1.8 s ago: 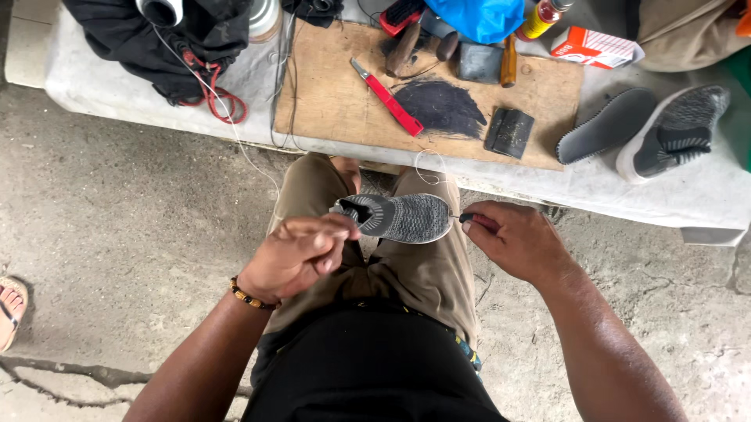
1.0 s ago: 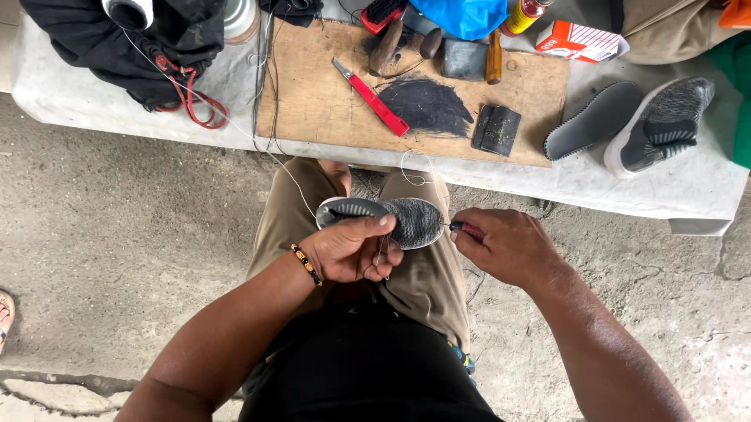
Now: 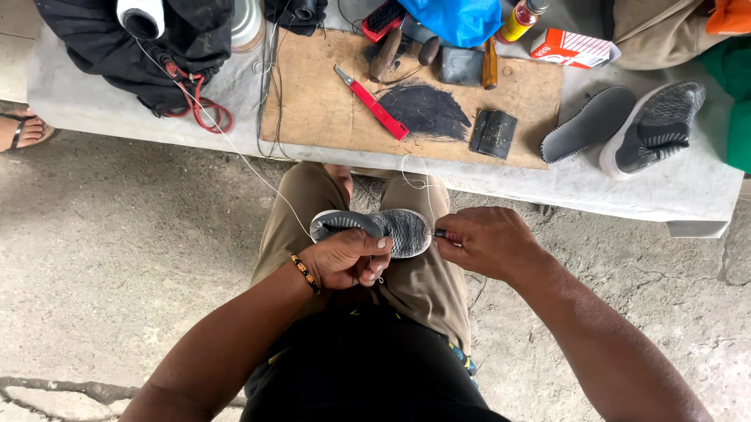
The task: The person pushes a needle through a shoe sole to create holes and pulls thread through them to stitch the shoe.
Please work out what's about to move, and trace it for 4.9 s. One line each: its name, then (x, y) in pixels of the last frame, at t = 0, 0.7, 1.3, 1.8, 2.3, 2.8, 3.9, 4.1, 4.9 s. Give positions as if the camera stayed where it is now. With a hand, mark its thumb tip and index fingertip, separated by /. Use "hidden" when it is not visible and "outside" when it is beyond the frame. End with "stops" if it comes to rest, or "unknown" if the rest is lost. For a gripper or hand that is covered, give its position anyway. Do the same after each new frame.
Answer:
stitching awl with dark red handle: (444, 234) (445, 231) (453, 230) (436, 240) (438, 231) (465, 224) (460, 225) (462, 221) (509, 249)
white stitching thread: (282, 197) (283, 199) (272, 201) (279, 202) (275, 192) (278, 193) (267, 206) (271, 210) (265, 204)
left hand: (393, 245)/(385, 261) (389, 245)/(367, 264) (370, 238)/(365, 247) (361, 240)/(364, 238) (357, 232)/(357, 224) (355, 235)/(355, 236) (328, 226)/(323, 196) (329, 224)/(327, 201) (324, 219)/(329, 213)
right hand: (435, 238)/(439, 233) (441, 235)/(443, 228) (432, 228)/(460, 232) (410, 249)/(429, 238) (416, 235)/(431, 239) (454, 216)/(456, 234) (450, 228)/(445, 214) (453, 225)/(450, 210) (516, 227)/(493, 216)

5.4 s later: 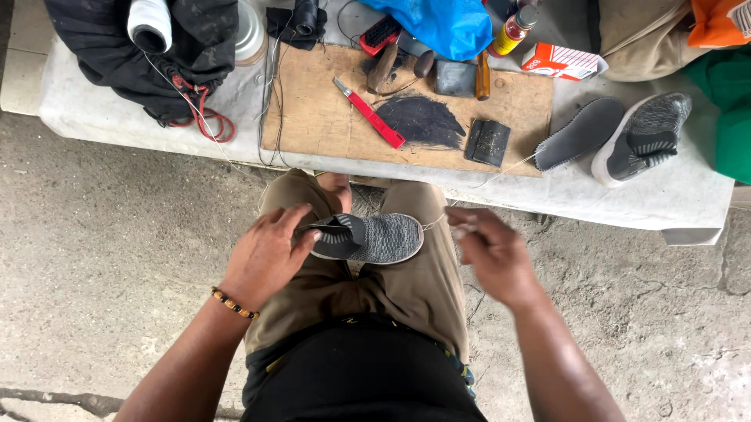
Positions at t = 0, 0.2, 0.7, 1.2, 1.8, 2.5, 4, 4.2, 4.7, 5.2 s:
stitching awl with dark red handle: (468, 233) (450, 233) (442, 236) (434, 237) (487, 229) (447, 243) (422, 255) (424, 256) (426, 252) (417, 244)
white stitching thread: (326, 227) (324, 237) (272, 227) (262, 204) (293, 211) (286, 220) stops
left hand: (312, 231)/(312, 215) (311, 242)/(301, 247) (343, 244)/(345, 232) (321, 233)/(303, 244) (341, 252)/(335, 235) (383, 242)/(379, 250) (380, 240)/(379, 246) (380, 244)/(380, 251) (382, 255)/(381, 261) (385, 255)/(384, 261)
right hand: (476, 230)/(466, 203) (435, 234)/(433, 221) (415, 240)/(427, 218) (411, 234)/(434, 239) (464, 221)/(473, 207) (420, 241)/(421, 223) (422, 264)/(408, 242) (425, 261)/(410, 242) (428, 256)/(418, 249) (423, 253)/(416, 251)

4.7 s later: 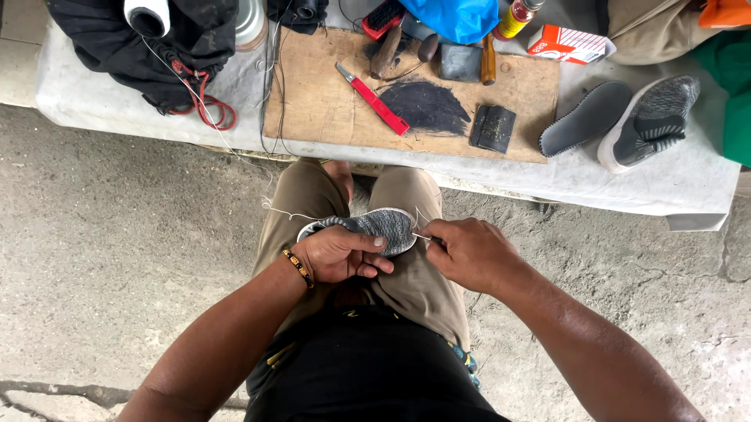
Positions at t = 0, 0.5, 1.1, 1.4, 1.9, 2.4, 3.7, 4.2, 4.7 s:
stitching awl with dark red handle: (429, 239) (421, 231) (415, 228) (425, 223) (450, 219) (452, 215) (453, 227) (450, 227) (445, 229)
white stitching thread: (290, 215) (290, 215) (290, 215) (290, 215) (265, 204) (297, 230) (298, 237) (277, 205) (282, 202)
left hand: (385, 243)/(384, 249) (388, 243)/(387, 248) (390, 240)/(390, 246) (385, 234)/(385, 244) (330, 224)/(327, 191) (309, 224)/(312, 197) (299, 245)/(295, 238) (346, 240)/(356, 231) (381, 225)/(378, 247)
right hand: (431, 243)/(421, 236) (426, 240)/(419, 239) (418, 242)/(418, 237) (429, 227)/(423, 229) (447, 230)/(435, 223) (446, 223)/(435, 217) (449, 234)/(441, 224) (444, 233)/(438, 223) (441, 233)/(436, 223)

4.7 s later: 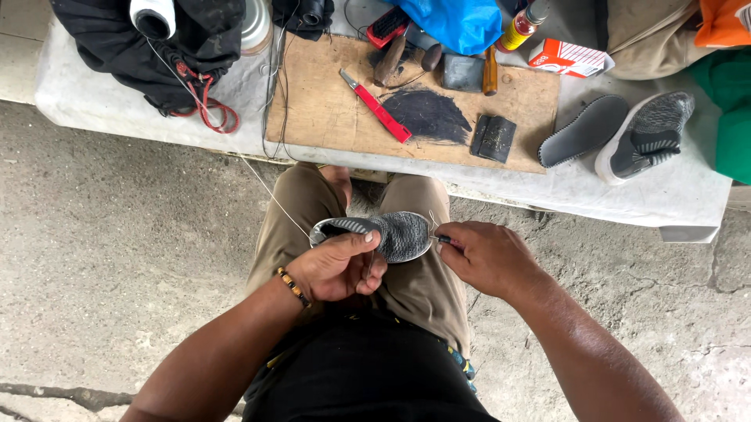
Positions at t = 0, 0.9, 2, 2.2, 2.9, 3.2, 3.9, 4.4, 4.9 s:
white stitching thread: (282, 207) (282, 206) (281, 205) (287, 248) (279, 220) (275, 220) (283, 212) (283, 213) (275, 217)
left hand: (381, 234)/(377, 255) (400, 257)/(381, 267) (347, 282)/(349, 244) (289, 262)/(293, 248) (346, 251)/(355, 240) (376, 239)/(378, 259) (397, 262)/(374, 274) (389, 264)/(361, 271) (359, 249)/(360, 249)
right hand: (441, 243)/(435, 232) (430, 240)/(436, 244) (439, 236)/(449, 240) (438, 236)/(443, 238) (438, 238)/(436, 234) (438, 240)/(436, 236) (427, 238)/(446, 245) (428, 233)/(440, 238) (427, 234)/(448, 235)

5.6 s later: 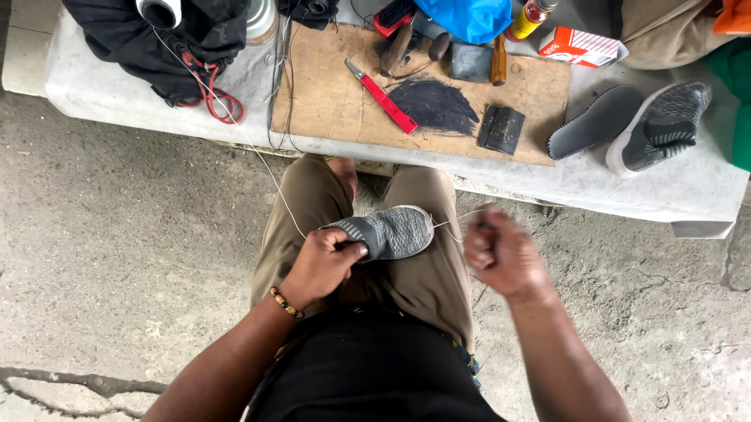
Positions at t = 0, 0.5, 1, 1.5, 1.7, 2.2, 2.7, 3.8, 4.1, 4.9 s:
gray knit sneaker: (381, 233) (375, 231) (376, 232) (380, 231) (380, 231) (379, 232) (380, 230) (341, 234) stops
stitching awl with dark red handle: (483, 229) (451, 227) (461, 221) (468, 227) (474, 233) (511, 250) (453, 234) (515, 216) (466, 246) (461, 238)
white stitching thread: (285, 203) (302, 227) (302, 223) (310, 224) (270, 211) (333, 232) (308, 198) (290, 204) stops
left hand: (361, 250)/(365, 245) (294, 240)/(317, 225) (286, 214)/(290, 198) (331, 233)/(326, 203) (330, 233)/(325, 206) (320, 237)/(306, 236) (343, 246)/(342, 226) (427, 244)/(419, 215) (424, 237)/(412, 213) (426, 234)/(415, 219)
right hand: (485, 212)/(480, 227) (421, 230)/(445, 225) (454, 222)/(451, 210) (466, 229)/(460, 218) (468, 233)/(460, 225) (534, 214)/(536, 176) (422, 232)/(446, 230) (514, 207)/(520, 191) (452, 249)/(449, 227) (456, 235)/(441, 221)

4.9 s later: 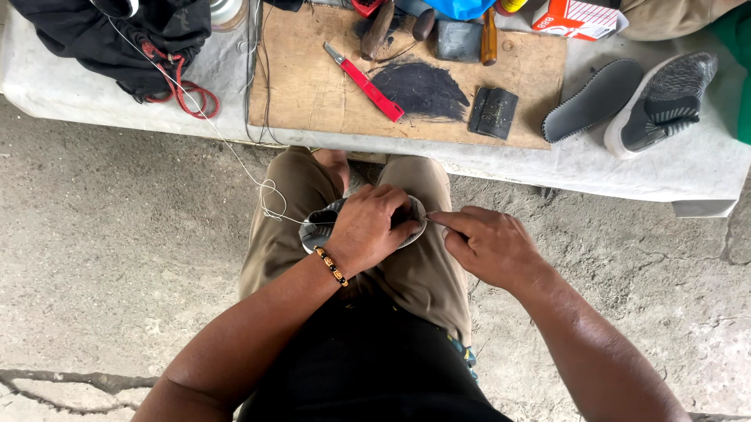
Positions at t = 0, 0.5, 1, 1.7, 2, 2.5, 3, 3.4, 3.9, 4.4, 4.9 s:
gray knit sneaker: (326, 226) (326, 224) (324, 223) (365, 235) (370, 234) (372, 231) (373, 231) (372, 234) (364, 238) (370, 232) (372, 231)
stitching awl with dark red handle: (453, 231) (436, 221) (435, 217) (453, 228) (452, 230) (449, 232) (442, 233) (450, 229) (449, 230) (445, 234) (440, 233)
white stitching thread: (273, 202) (273, 202) (273, 202) (309, 248) (286, 198) (269, 204) (268, 199) (274, 205) (282, 223) (276, 203) (279, 189)
left hand: (417, 227)/(405, 212) (416, 225)/(407, 217) (412, 226)/(404, 215) (289, 258)/(293, 251) (334, 254)/(347, 248) (381, 237)/(365, 260) (382, 258)/(370, 268) (356, 281)/(350, 242) (291, 295)/(301, 297) (368, 237)/(368, 249) (375, 252)/(369, 264)
right hand: (447, 228)/(432, 213) (436, 227)/(436, 222) (428, 223)/(440, 218) (447, 235)/(438, 226) (446, 233)/(442, 226) (442, 240)/(436, 228) (437, 237)/(446, 235) (442, 236)/(445, 229) (441, 233)/(438, 228) (441, 239)/(436, 229) (437, 237)/(443, 229)

